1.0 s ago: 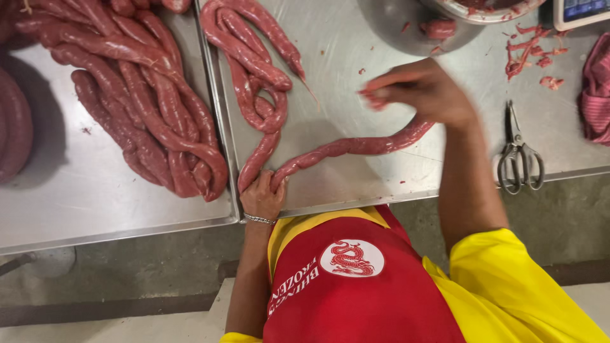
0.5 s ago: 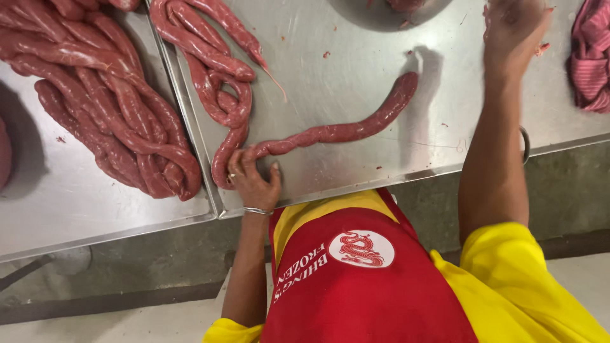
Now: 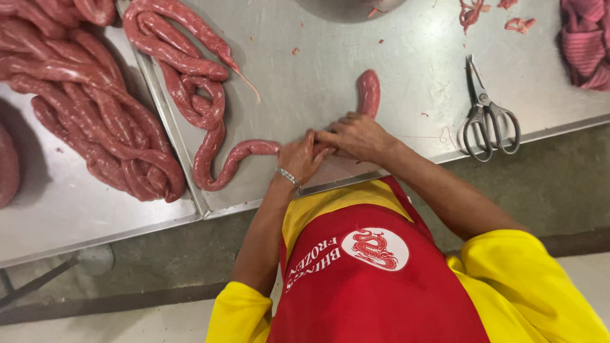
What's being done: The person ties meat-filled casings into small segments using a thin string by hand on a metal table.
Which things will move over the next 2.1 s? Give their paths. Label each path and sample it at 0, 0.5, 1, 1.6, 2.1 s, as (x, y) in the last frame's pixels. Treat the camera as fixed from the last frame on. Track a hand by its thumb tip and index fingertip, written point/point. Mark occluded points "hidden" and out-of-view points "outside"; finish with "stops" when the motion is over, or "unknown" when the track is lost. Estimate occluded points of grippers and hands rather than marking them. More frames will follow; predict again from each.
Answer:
thin white string: (440, 137) (413, 143) (454, 146) (486, 168) (401, 119)
left hand: (327, 151)/(313, 137) (294, 174)/(284, 162) (344, 174)/(331, 161) (337, 165)/(309, 138) (346, 127)/(353, 134)
right hand: (331, 144)/(322, 129) (406, 135)/(403, 131) (472, 133)/(462, 131) (544, 168)/(539, 164) (402, 135)/(404, 92)

